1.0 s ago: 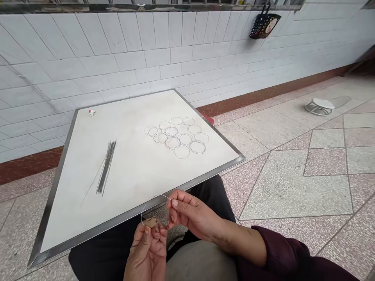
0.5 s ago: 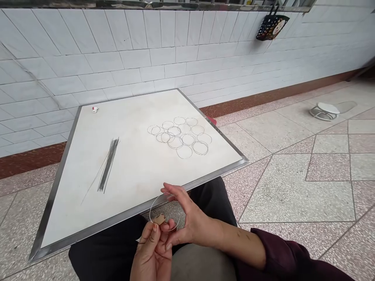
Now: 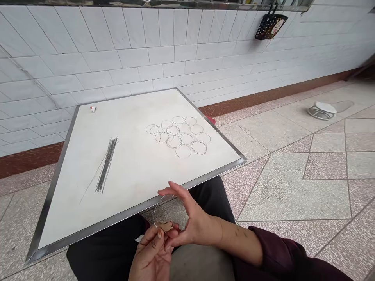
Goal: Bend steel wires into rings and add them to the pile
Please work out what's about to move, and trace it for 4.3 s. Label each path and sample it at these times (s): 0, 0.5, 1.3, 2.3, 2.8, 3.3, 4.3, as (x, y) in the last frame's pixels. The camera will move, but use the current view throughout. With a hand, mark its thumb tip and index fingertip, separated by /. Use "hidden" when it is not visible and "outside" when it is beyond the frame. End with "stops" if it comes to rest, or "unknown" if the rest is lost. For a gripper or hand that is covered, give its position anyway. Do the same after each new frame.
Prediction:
thin steel wire loop: (170, 213) (173, 217) (174, 219) (182, 250) (186, 253) (189, 264) (156, 215)
left hand: (164, 230)/(166, 225) (167, 231)/(170, 228) (165, 232)/(167, 227) (174, 246)/(176, 256) (175, 247)/(178, 264) (180, 255)/(187, 263) (151, 224)/(153, 224)
right hand: (166, 259)/(171, 183) (169, 259)/(172, 187) (171, 266)/(175, 187) (174, 234)/(168, 244) (174, 235)/(168, 245) (177, 247)/(172, 254) (165, 237)/(162, 223)

